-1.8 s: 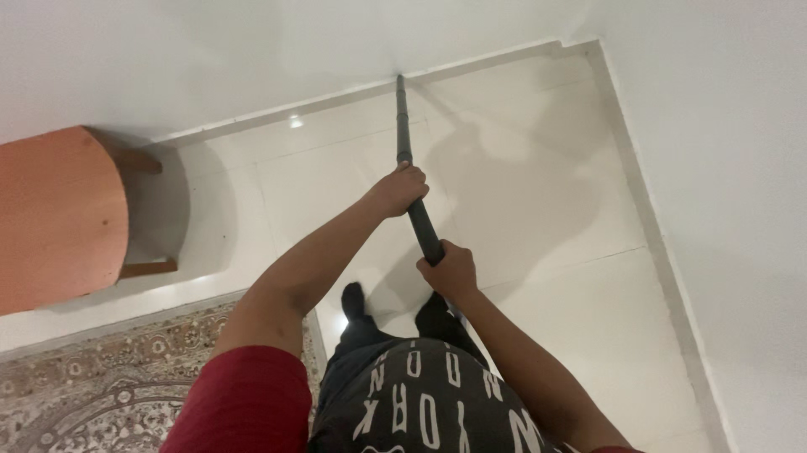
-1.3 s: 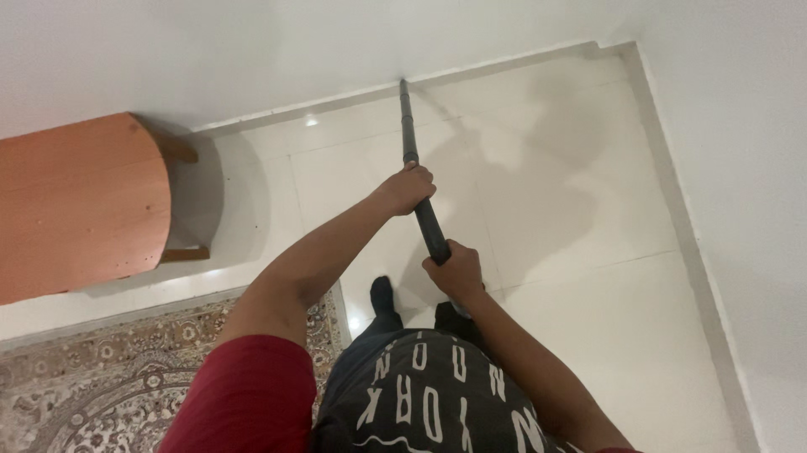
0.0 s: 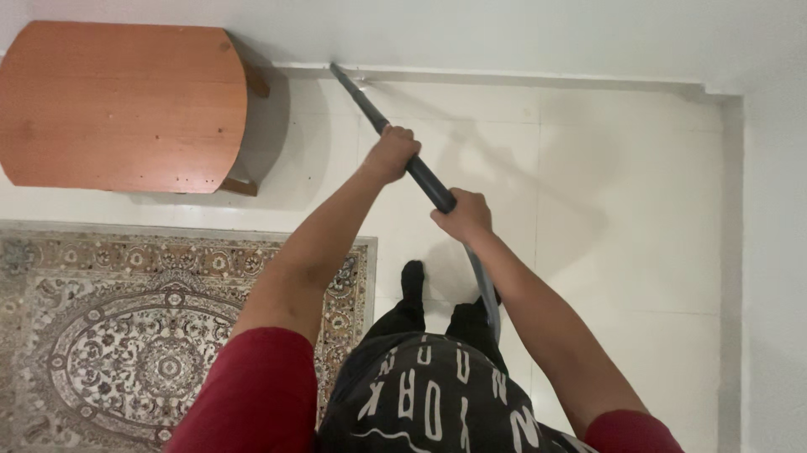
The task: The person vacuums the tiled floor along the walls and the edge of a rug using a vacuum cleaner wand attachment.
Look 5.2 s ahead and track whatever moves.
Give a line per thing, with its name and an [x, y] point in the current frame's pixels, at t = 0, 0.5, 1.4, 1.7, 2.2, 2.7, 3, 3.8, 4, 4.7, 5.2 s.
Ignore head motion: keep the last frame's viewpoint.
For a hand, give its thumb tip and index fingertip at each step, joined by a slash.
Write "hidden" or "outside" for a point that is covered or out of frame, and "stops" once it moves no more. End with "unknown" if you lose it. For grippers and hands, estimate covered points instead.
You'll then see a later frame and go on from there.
black vacuum wand with gray hose: [385, 130] [461, 173] [459, 231] [450, 256] [438, 228] [399, 214] [424, 239] [382, 219] [409, 252] [396, 242] [347, 217]
left hand: [406, 160]/[411, 158] [472, 210]/[481, 209] [476, 267]/[482, 266] [471, 285]/[477, 281] [464, 260]/[465, 258] [422, 242]/[425, 239] [447, 271]/[453, 268] [410, 246]/[412, 242] [436, 277]/[440, 273] [424, 263]/[428, 258] [376, 236]/[379, 233]
right hand: [434, 214]/[445, 211] [490, 275]/[501, 272] [501, 333]/[513, 328] [505, 350]/[515, 345] [489, 326]/[496, 311] [452, 298]/[459, 289] [483, 330]/[497, 330] [447, 298]/[455, 290] [483, 330]/[486, 318] [477, 307]/[480, 297] [421, 275]/[425, 264]

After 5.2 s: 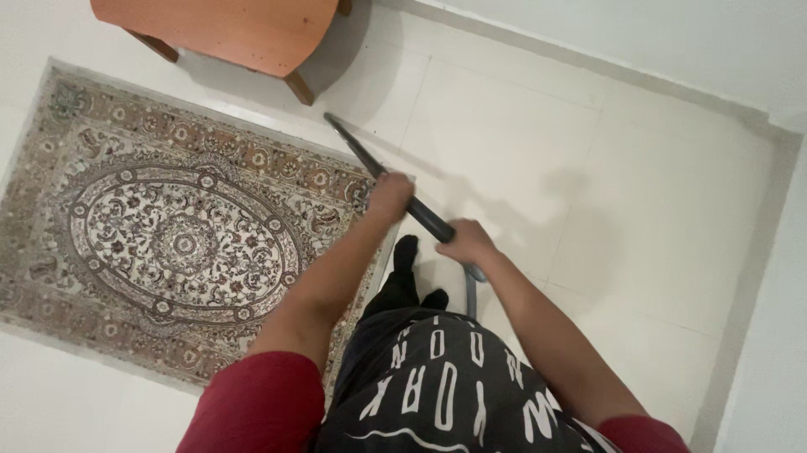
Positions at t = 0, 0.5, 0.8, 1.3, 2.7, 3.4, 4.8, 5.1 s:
black vacuum wand with gray hose: [381, 175] [364, 183] [383, 201] [362, 198] [353, 173] [343, 161] [319, 152] [342, 174]
left hand: [404, 201]/[408, 199] [390, 205]/[394, 202] [408, 222]/[413, 220] [392, 219]/[394, 216] [379, 204]/[381, 199] [374, 196]/[376, 184] [347, 184]/[353, 175] [374, 201]/[375, 189]
right hand: [439, 251]/[445, 240] [429, 249]/[435, 240] [449, 270]/[451, 255] [429, 267]/[433, 260] [411, 249]/[419, 240] [406, 235]/[416, 229] [384, 221]/[397, 214] [411, 236]/[419, 229]

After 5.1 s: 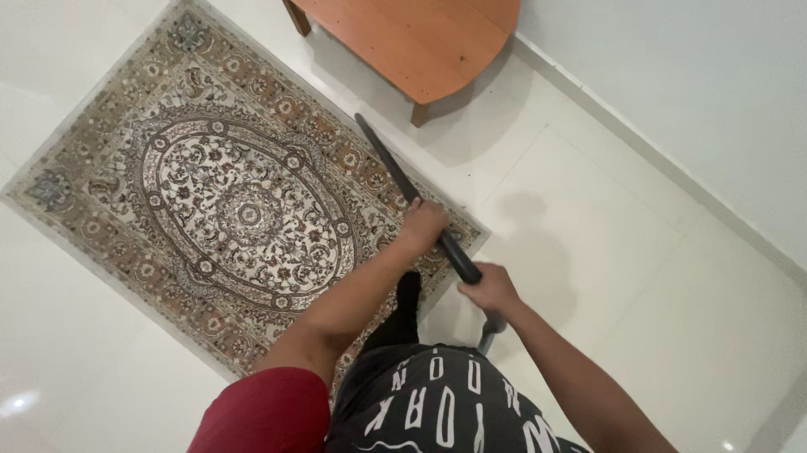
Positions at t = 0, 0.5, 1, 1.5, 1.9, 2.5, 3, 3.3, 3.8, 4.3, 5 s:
black vacuum wand with gray hose: [414, 198] [409, 189] [500, 290] [497, 263] [516, 320] [531, 303] [537, 295] [535, 309] [544, 314] [543, 346] [561, 286]
left hand: [433, 233]/[438, 222] [426, 225]/[434, 216] [518, 340]/[524, 327] [503, 298]/[506, 295] [517, 357]/[525, 352] [528, 344]/[534, 340] [528, 332]/[531, 333] [524, 345]/[529, 347] [528, 348]/[534, 350] [531, 391]/[538, 393] [541, 317]/[548, 320]
right hand: [459, 283]/[468, 278] [461, 272]/[466, 261] [544, 403]/[550, 385] [517, 365]/[524, 360] [529, 434]/[536, 425] [529, 418]/[538, 416] [524, 399]/[534, 400] [520, 418]/[531, 417] [523, 422]/[530, 422] outside [538, 391]/[544, 398]

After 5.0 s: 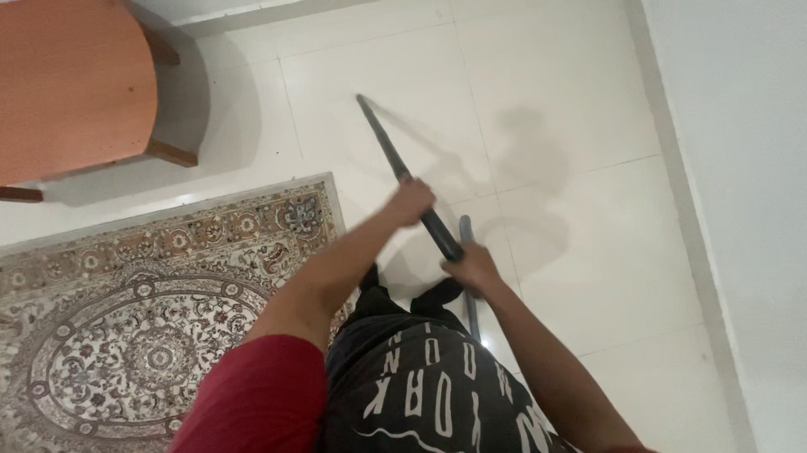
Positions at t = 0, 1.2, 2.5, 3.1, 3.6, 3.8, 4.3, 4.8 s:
black vacuum wand with gray hose: [403, 177] [454, 251] [418, 188] [447, 219] [455, 227] [463, 250] [435, 203] [446, 215]
left hand: [419, 212]/[425, 209] [469, 292]/[473, 287] [431, 221]/[438, 219] [454, 259]/[458, 259] [469, 265]/[471, 265] [473, 297]/[479, 289] [445, 238]/[451, 236] [456, 248]/[460, 246]
right hand: [443, 266]/[456, 267] [490, 355]/[498, 345] [452, 276]/[460, 275] [475, 318]/[486, 315] [486, 324]/[498, 325] [490, 349]/[501, 351] [468, 297]/[477, 295] [471, 307]/[481, 309]

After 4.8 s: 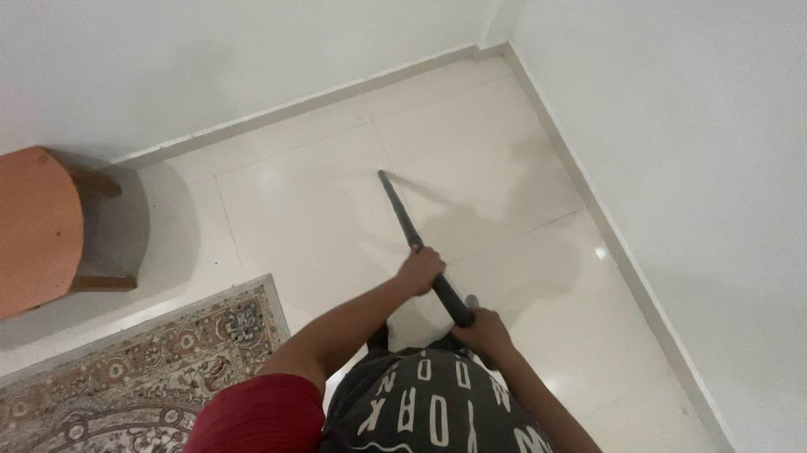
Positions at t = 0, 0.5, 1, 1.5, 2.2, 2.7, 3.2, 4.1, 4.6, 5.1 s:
black vacuum wand with gray hose: [417, 247] [426, 254] [408, 240] [415, 266] [434, 280] [421, 244] [429, 251] [416, 223] [431, 258] [443, 266]
left hand: [432, 278]/[435, 276] [442, 289]/[446, 285] [423, 273]/[427, 269] [428, 301]/[430, 296] [449, 318]/[452, 312] [434, 283]/[438, 275] [443, 285]/[445, 286] [429, 258]/[436, 257] [442, 292]/[445, 290] [455, 304]/[459, 298]
right hand: [455, 329]/[465, 331] [466, 341]/[476, 340] [445, 323]/[453, 318] [450, 351]/[461, 351] [471, 373]/[480, 370] [455, 329]/[467, 326] [465, 344]/[472, 344] [452, 312]/[461, 314] [462, 349]/[474, 348] [482, 365]/[491, 364]

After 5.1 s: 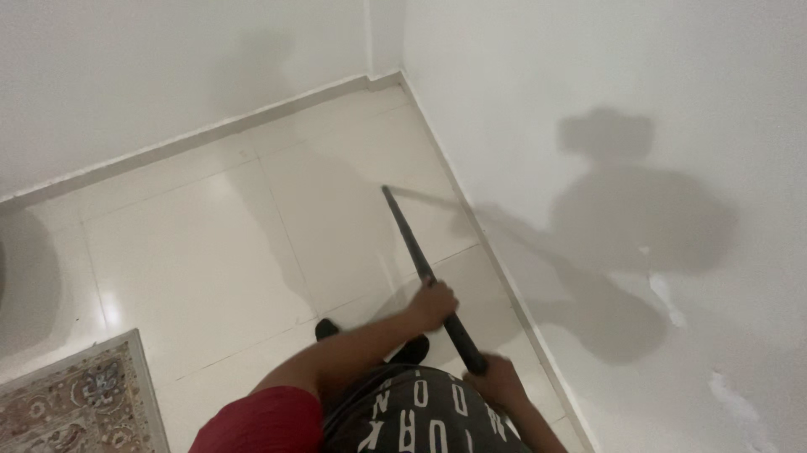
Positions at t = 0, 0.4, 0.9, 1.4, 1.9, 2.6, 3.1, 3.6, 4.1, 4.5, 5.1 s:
black vacuum wand with gray hose: [427, 278] [415, 248] [448, 312] [429, 244] [435, 248] [422, 243] [451, 251] [462, 242] [473, 282] [437, 227] [455, 298]
left hand: [439, 315]/[443, 309] [425, 281]/[429, 278] [462, 352]/[468, 346] [440, 280]/[442, 278] [443, 290]/[448, 282] [431, 277]/[432, 276] [464, 289]/[465, 287] [471, 277]/[473, 275] [486, 325]/[491, 316] [446, 261]/[458, 247] [475, 339]/[478, 330]
right hand: [467, 374]/[475, 373] [445, 335]/[455, 336] [486, 402]/[499, 406] [461, 337]/[470, 331] [464, 343]/[473, 338] [454, 333]/[461, 327] [490, 348]/[499, 345] [490, 334]/[498, 341] [505, 387]/[513, 389] [463, 312]/[471, 318] [505, 392]/[514, 391]

